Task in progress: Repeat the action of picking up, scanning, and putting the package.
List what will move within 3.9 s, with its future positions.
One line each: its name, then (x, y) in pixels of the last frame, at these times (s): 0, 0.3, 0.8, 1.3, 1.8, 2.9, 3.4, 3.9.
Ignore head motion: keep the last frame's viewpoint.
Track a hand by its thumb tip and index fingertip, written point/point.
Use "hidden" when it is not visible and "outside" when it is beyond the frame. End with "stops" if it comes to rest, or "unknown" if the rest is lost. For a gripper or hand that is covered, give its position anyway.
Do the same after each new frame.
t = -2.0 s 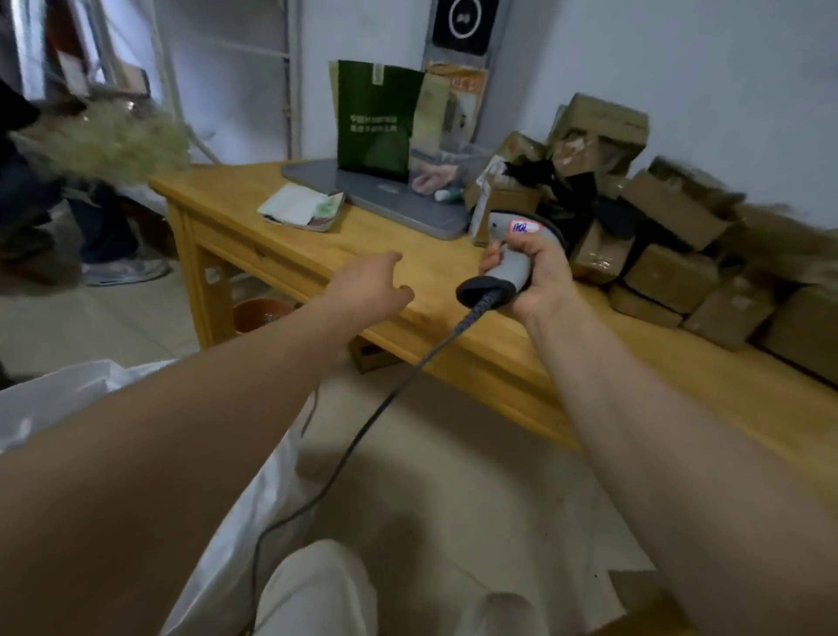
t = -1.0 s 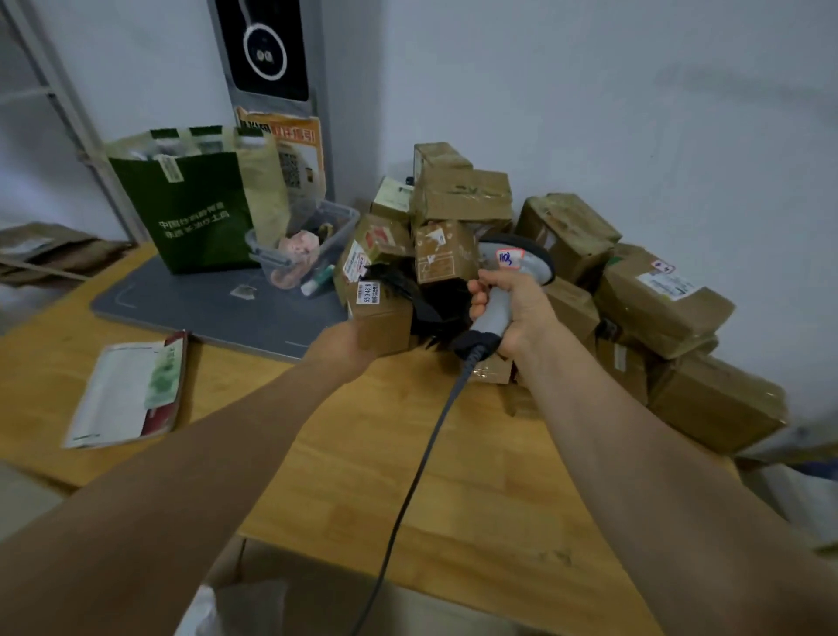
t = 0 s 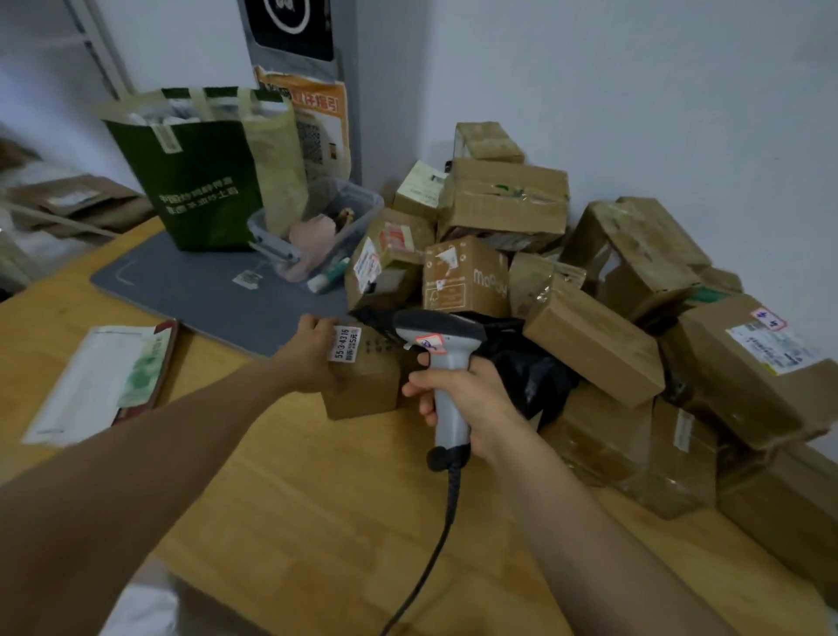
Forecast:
gray handheld barcode scanner: (446, 367) (378, 416) (311, 471) (290, 473) (304, 489) (284, 503) (231, 507) (177, 522)
small cardboard box with two labels: (363, 371) (287, 422) (209, 503) (230, 483) (191, 496) (195, 534) (122, 499) (87, 490)
left hand: (342, 390)/(332, 319) (243, 465)/(255, 363) (163, 527)/(142, 446) (249, 523)/(158, 459) (192, 506)/(160, 462) (124, 537)/(155, 522) (90, 565)/(82, 499) (78, 547)/(14, 481)
right hand: (409, 379)/(416, 365) (337, 429)/(345, 418) (271, 486)/(284, 466) (249, 494)/(264, 473) (266, 506)/(276, 492) (248, 546)/(247, 502) (183, 535)/(188, 511) (135, 570)/(148, 551)

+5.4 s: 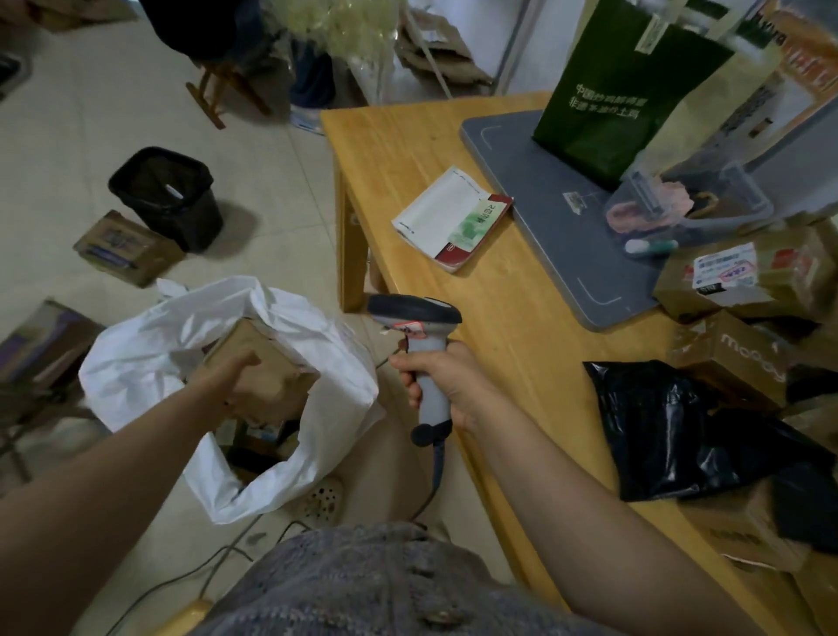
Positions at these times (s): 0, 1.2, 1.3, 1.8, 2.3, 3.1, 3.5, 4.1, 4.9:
gray handheld barcode scanner: (424, 349) (744, 551) (763, 553) (705, 496) (669, 482) (650, 468) (656, 462) (654, 459) (608, 428)
black plastic mailer labeled 102: (661, 426) (658, 425) (679, 424) (549, 382) (537, 399) (545, 426) (545, 428) (546, 426) (510, 384)
left hand: (260, 356)/(250, 364) (615, 423)/(626, 426) (642, 409)/(651, 408) (502, 348)/(485, 318) (532, 436)/(546, 422) (510, 446)/(526, 380) (509, 448)/(525, 380) (509, 446)/(526, 380) (464, 349)/(460, 347)
right hand: (389, 364)/(401, 363) (700, 516)/(704, 526) (715, 520)/(723, 526) (668, 463)/(665, 478) (628, 453)/(633, 477) (608, 464)/(615, 473) (615, 463)/(626, 475) (612, 459)/(623, 470) (569, 425)/(581, 435)

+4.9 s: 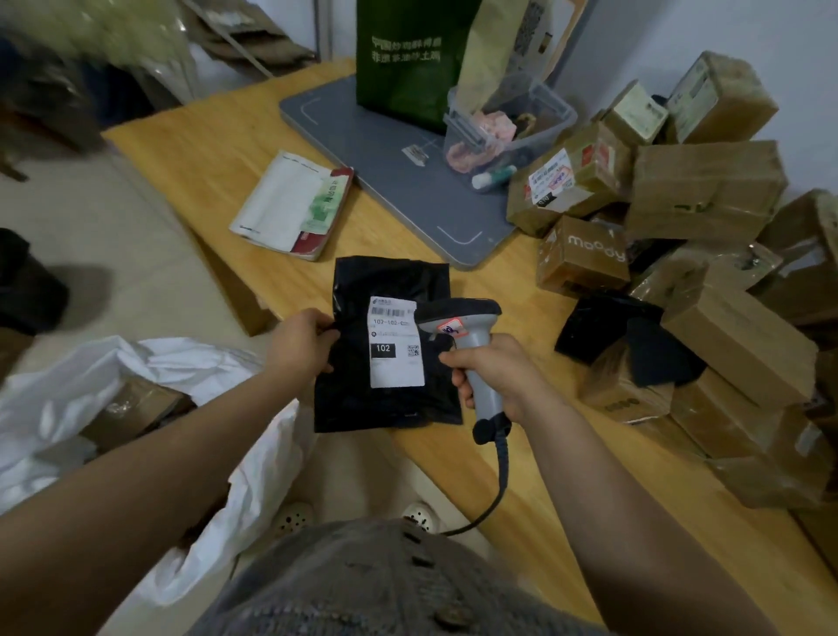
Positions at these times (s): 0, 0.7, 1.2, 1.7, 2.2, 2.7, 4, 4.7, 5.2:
gray handheld barcode scanner: (471, 349) (338, 327) (544, 355) (685, 437) (641, 413) (573, 387) (441, 285) (442, 286) (440, 293)
black plastic mailer labeled 102: (389, 344) (100, 440) hidden hidden hidden hidden (99, 451) stops
smaller black plastic mailer: (632, 337) (632, 337) (632, 337) (622, 333) (511, 286) (422, 304) (376, 326) stops
left hand: (333, 328)/(330, 327) (133, 421)/(133, 426) (460, 318)/(464, 290) (612, 325)/(633, 316) (503, 236)/(512, 242) (433, 365)/(433, 317) (341, 361)/(352, 334) (347, 358)/(351, 330) (313, 339)/(306, 329)
right hand: (440, 360)/(451, 365) (309, 349)/(323, 349) (505, 356)/(516, 363) (648, 429)/(656, 434) (606, 408)/(616, 413) (538, 390)/(548, 394) (422, 314)/(431, 310) (419, 315)/(430, 312) (412, 315)/(426, 317)

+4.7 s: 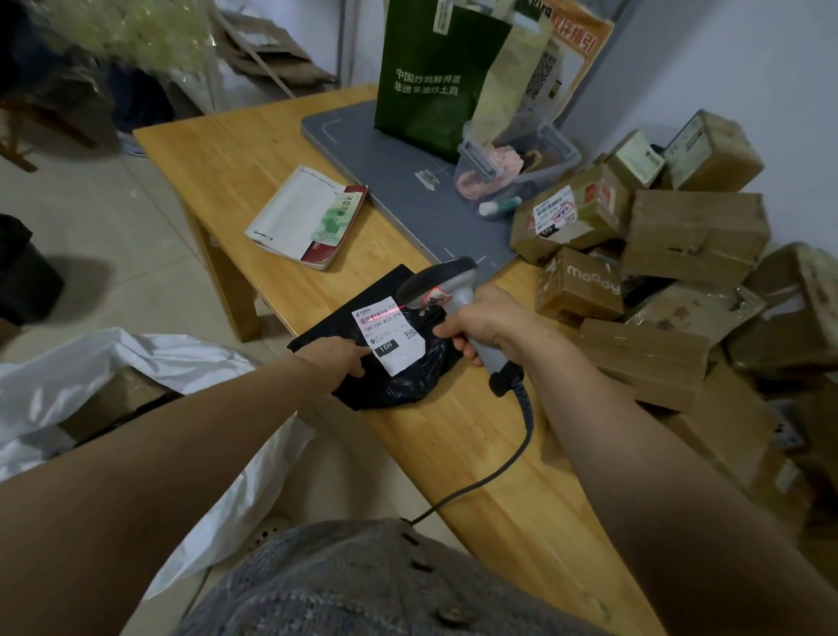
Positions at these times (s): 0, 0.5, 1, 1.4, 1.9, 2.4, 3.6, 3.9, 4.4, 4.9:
gray handheld barcode scanner: (462, 307) (460, 314) (330, 325) (300, 342) (396, 350) (649, 434) (572, 400) (552, 394) (544, 393) (500, 366)
smaller black plastic mailer: (384, 341) (385, 338) (155, 355) (47, 417) (221, 417) stops
small cardboard box with white label: (611, 415) (611, 415) (611, 415) (611, 415) (611, 415) (611, 415) (494, 359) (465, 371) (465, 361) (424, 324)
left hand: (360, 369)/(366, 342) (330, 346)/(324, 336) (121, 416)/(124, 406) (62, 474)/(68, 471) (274, 364)/(268, 340) (555, 414)/(554, 382) (494, 394)/(474, 317) (434, 380)/(470, 305) (425, 362)/(489, 308) (398, 318)/(463, 263)
right hand: (438, 332)/(448, 331) (431, 332)/(444, 335) (309, 348)/(324, 345) (278, 367)/(291, 365) (369, 368)/(382, 369) (611, 428)/(625, 431) (539, 392)/(554, 393) (523, 399)/(529, 398) (516, 405)/(525, 407) (475, 388)/(492, 381)

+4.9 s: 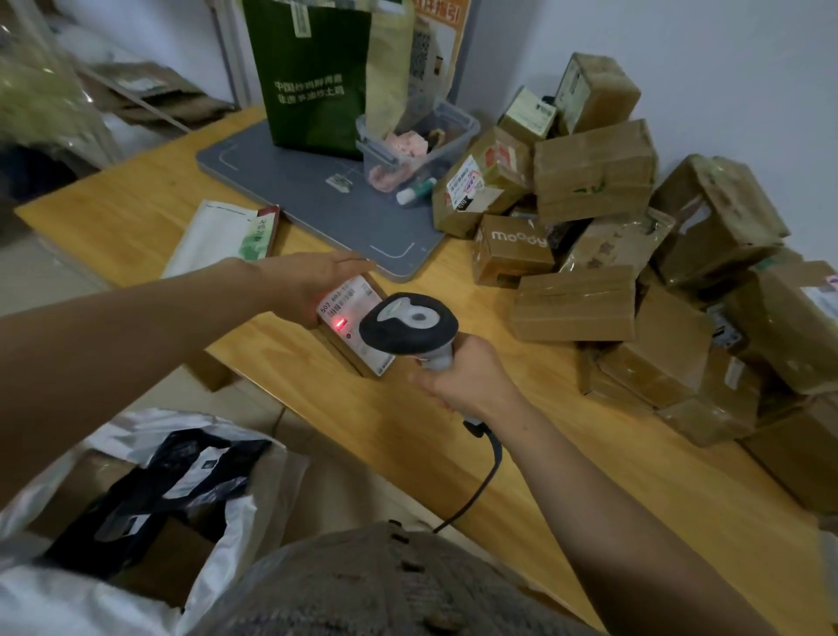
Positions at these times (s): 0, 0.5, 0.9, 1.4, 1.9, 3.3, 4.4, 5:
gray handheld barcode scanner: (426, 345) (397, 340) (382, 337) (357, 333) (306, 350) (559, 359) (634, 397) (575, 355)
small cardboard box with white label: (355, 325) (322, 323) (306, 323) (278, 323) (135, 363) hidden hidden hidden
long flat cardboard box: (574, 304) (574, 304) (574, 304) (574, 304) (574, 304) (574, 304) (561, 294) (493, 283)
left hand: (324, 327)/(374, 255) (296, 323)/(340, 254) (278, 325)/(329, 252) (255, 326)/(300, 251) (147, 374)/(123, 363) (488, 328)/(486, 281) (576, 329)/(628, 289) (490, 265)/(465, 226)
right hand: (408, 373)/(420, 362) (386, 368)/(394, 359) (372, 365)/(379, 357) (350, 364)/(358, 351) (283, 383)/(295, 370) (529, 355)/(534, 362) (601, 385)/(606, 402) (540, 350)/(548, 355)

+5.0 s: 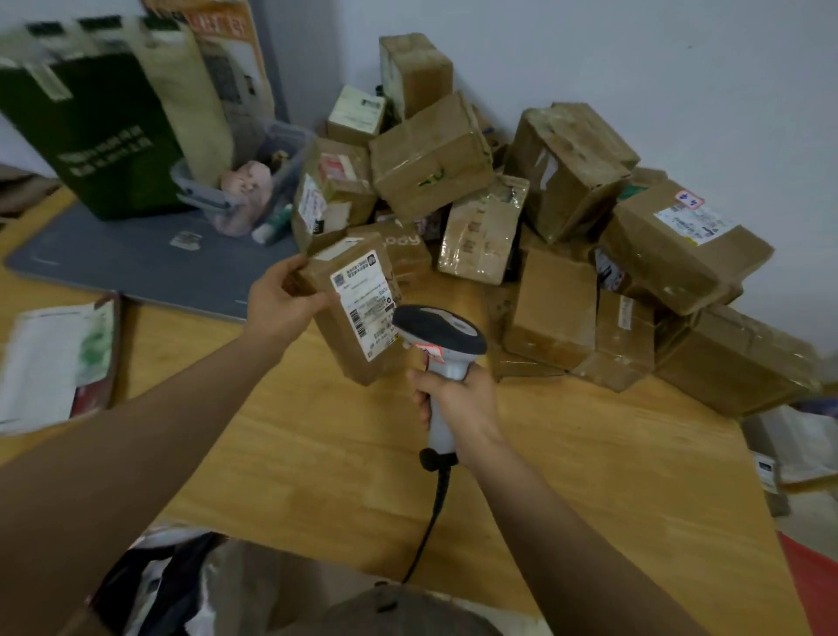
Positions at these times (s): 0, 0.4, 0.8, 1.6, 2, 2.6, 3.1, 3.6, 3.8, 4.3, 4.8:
gray handheld barcode scanner: (444, 368) (382, 387) (342, 396) (296, 397) (282, 396) (123, 477) (18, 562) (72, 521) (149, 444) (379, 267) (403, 258)
long flat cardboard box: (357, 308) (297, 323) (238, 298) (209, 287) (202, 290) outside outside outside outside outside hidden
left hand: (339, 295)/(303, 260) (265, 314)/(220, 283) (201, 324)/(162, 299) (169, 342)/(133, 318) (155, 345)/(116, 324) outside outside outside (18, 485)/outside (287, 259)/(270, 236) (333, 211)/(309, 124)
right hand: (408, 375)/(416, 378) (345, 405)/(355, 409) (297, 414)/(310, 418) (248, 421)/(264, 427) (233, 421)/(250, 426) (83, 521)/(97, 513) outside (45, 560)/(47, 561) (110, 474)/(122, 475) (345, 274)/(353, 280) (371, 269)/(377, 273)

